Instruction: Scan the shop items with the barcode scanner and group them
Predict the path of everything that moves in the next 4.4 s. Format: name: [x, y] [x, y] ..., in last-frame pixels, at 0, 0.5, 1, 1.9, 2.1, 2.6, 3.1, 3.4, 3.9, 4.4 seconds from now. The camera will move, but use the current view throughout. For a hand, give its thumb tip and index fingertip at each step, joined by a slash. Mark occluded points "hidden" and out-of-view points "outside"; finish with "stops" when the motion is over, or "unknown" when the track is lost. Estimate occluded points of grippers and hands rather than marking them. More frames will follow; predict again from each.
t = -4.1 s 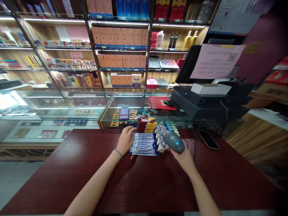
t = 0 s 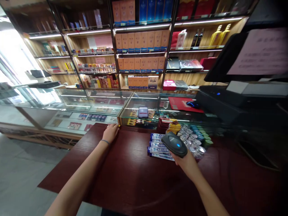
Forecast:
dark gray barcode scanner: [175, 145] [209, 140] [216, 138] [183, 145] [167, 150] [163, 152] [165, 150] [168, 149] [169, 149] [170, 148]
maroon and yellow snack packet: [168, 121] [168, 121] [171, 122] [135, 129] [134, 131] [135, 130] [134, 131] [122, 124] [114, 127] [114, 126]
left hand: [119, 128]/[120, 125] [166, 129]/[171, 123] [173, 128]/[180, 125] [134, 132]/[131, 130] [134, 133]/[131, 131] [134, 133]/[132, 132] [132, 132]/[131, 131] [122, 127]/[122, 126] [111, 132]/[115, 130] [114, 130]/[116, 129]
right hand: [169, 151]/[171, 149] [201, 144]/[204, 153] [207, 144]/[213, 156] [175, 151]/[177, 156] [166, 157]/[166, 149] [164, 162]/[161, 148] [164, 159]/[164, 148] [166, 156]/[166, 147] [166, 155]/[167, 147] [166, 154]/[167, 146]

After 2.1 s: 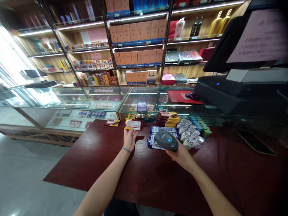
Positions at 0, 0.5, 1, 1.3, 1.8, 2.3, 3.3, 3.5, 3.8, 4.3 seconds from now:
dark gray barcode scanner: [166, 141] [163, 143] [164, 142] [166, 140] [168, 140] [169, 140] [188, 132] [197, 130] [210, 128] [213, 129]
maroon and yellow snack packet: [134, 125] [134, 125] [133, 125] [121, 119] [113, 123] stops
left hand: [133, 127]/[130, 126] [134, 127]/[131, 126] [132, 126]/[130, 125] [121, 122]/[121, 120] [111, 127]/[114, 126] [114, 125]/[115, 125] [123, 121]/[123, 118] [140, 120]/[142, 115] [166, 122]/[172, 116] [173, 122]/[178, 118]
right hand: [165, 148]/[165, 140] [163, 153]/[161, 140] [163, 150]/[163, 140] [165, 147]/[165, 138] [165, 146]/[166, 139] [165, 145]/[166, 137] [180, 138]/[183, 138] [191, 136]/[193, 137] [203, 135]/[206, 139] [204, 135]/[208, 139]

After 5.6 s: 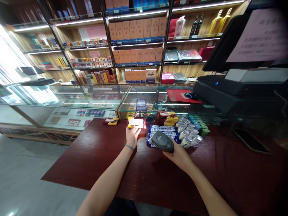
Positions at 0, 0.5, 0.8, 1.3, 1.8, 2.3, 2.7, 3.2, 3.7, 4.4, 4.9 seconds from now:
dark gray barcode scanner: [163, 142] [165, 140] [166, 140] [167, 140] [169, 139] [169, 140] [178, 135] [204, 129] [211, 129] [203, 129] [173, 137]
maroon and yellow snack packet: [136, 122] [135, 123] [127, 118] [113, 120] stops
maroon and yellow snack packet: [167, 114] [167, 114] [167, 114] [167, 114] [167, 114] [167, 114] [167, 114] [167, 114] [168, 114] [148, 119] [135, 123]
left hand: [135, 125]/[133, 125] [134, 124]/[132, 125] [126, 121]/[124, 120] [113, 124]/[115, 123] [113, 123]/[115, 122] [114, 124]/[115, 122] [121, 122]/[122, 119] [159, 120]/[162, 117] [173, 121]/[179, 116] [148, 119]/[145, 118] [133, 125]/[131, 125]
right hand: [164, 151]/[162, 138] [165, 149]/[165, 138] [166, 147]/[165, 138] [165, 146]/[166, 138] [166, 145]/[167, 137] [166, 145]/[168, 140] [174, 142]/[174, 137] [196, 135]/[200, 139] [203, 134]/[207, 138] [196, 135]/[200, 139] [171, 145]/[171, 136]

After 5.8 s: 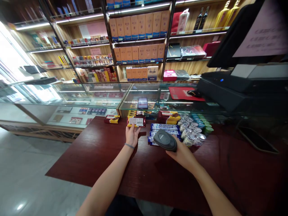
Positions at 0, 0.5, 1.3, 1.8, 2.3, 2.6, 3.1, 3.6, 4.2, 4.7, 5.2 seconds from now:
dark gray barcode scanner: [165, 141] [167, 140] [171, 137] [171, 137] [172, 137] [171, 137] [181, 133] [204, 127] [211, 126] [208, 127] [190, 130]
maroon and yellow snack packet: [136, 122] [118, 116] [113, 118] stops
maroon and yellow snack packet: [169, 113] [169, 113] [169, 113] [169, 113] [169, 113] [169, 113] [169, 113] [169, 113] [171, 114] [172, 118] [142, 123]
left hand: [134, 123]/[132, 123] [117, 117]/[115, 118] [112, 121]/[114, 121] [114, 120]/[116, 118] [114, 121]/[117, 118] [115, 121]/[117, 119] [124, 120]/[124, 117] [159, 120]/[160, 117] [171, 119]/[176, 116] [171, 121]/[176, 118] [142, 124]/[139, 120]
right hand: [166, 149]/[165, 138] [167, 147]/[167, 137] [168, 143]/[169, 137] [169, 143]/[170, 136] [169, 143]/[171, 137] [169, 143]/[170, 137] [177, 139]/[178, 133] [197, 134]/[200, 135] [203, 133]/[207, 136] [201, 133]/[204, 134] [183, 136]/[187, 131]

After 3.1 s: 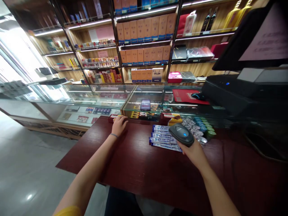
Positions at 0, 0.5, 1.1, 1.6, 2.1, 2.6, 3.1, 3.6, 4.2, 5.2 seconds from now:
dark gray barcode scanner: [181, 135] [205, 130] [211, 130] [209, 131] [190, 133] [168, 139] [164, 142] [165, 141] [167, 141] [171, 140]
maroon and yellow snack packet: [171, 116] [171, 116] [173, 116] [173, 120] [144, 124] [138, 121] [139, 121] [139, 121] [118, 113] [116, 117]
left hand: [127, 121]/[127, 118] [160, 122]/[162, 119] [173, 121]/[178, 118] [172, 123]/[177, 120] [144, 125]/[141, 121] [137, 124]/[134, 121] [139, 124]/[136, 120] [138, 123]/[136, 123] [117, 116]/[118, 115] [117, 120]/[120, 117]
right hand: [177, 141]/[179, 136] [198, 137]/[200, 138] [204, 136]/[207, 140] [201, 136]/[204, 137] [183, 138]/[187, 134] [167, 147]/[168, 137] [164, 150]/[164, 141] [166, 149]/[166, 139] [167, 148]/[168, 139] [169, 145]/[171, 137]

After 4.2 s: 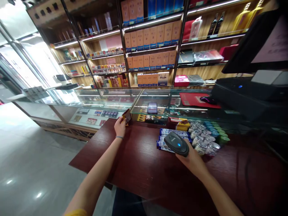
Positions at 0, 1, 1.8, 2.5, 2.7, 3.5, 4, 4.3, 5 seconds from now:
dark gray barcode scanner: [176, 145] [180, 144] [206, 135] [214, 117] [212, 121] [167, 138] [161, 141] stops
maroon and yellow snack packet: [179, 121] [179, 121] [179, 121] [180, 120] [181, 119] [140, 124] [140, 125] [139, 125] [125, 118]
left hand: [126, 119]/[126, 117] [124, 122]/[127, 120] [159, 121]/[163, 117] [179, 125]/[184, 122] [177, 121]/[181, 118] [141, 127]/[138, 125] [140, 127]/[138, 124] [139, 126]/[136, 125] [122, 120]/[124, 117]
right hand: [177, 152]/[177, 143] [178, 149]/[180, 141] [200, 141]/[201, 136] [210, 125]/[209, 126] [206, 128]/[206, 129] [167, 145]/[166, 136] [162, 149]/[161, 141] [162, 149]/[161, 139] [160, 146]/[160, 139]

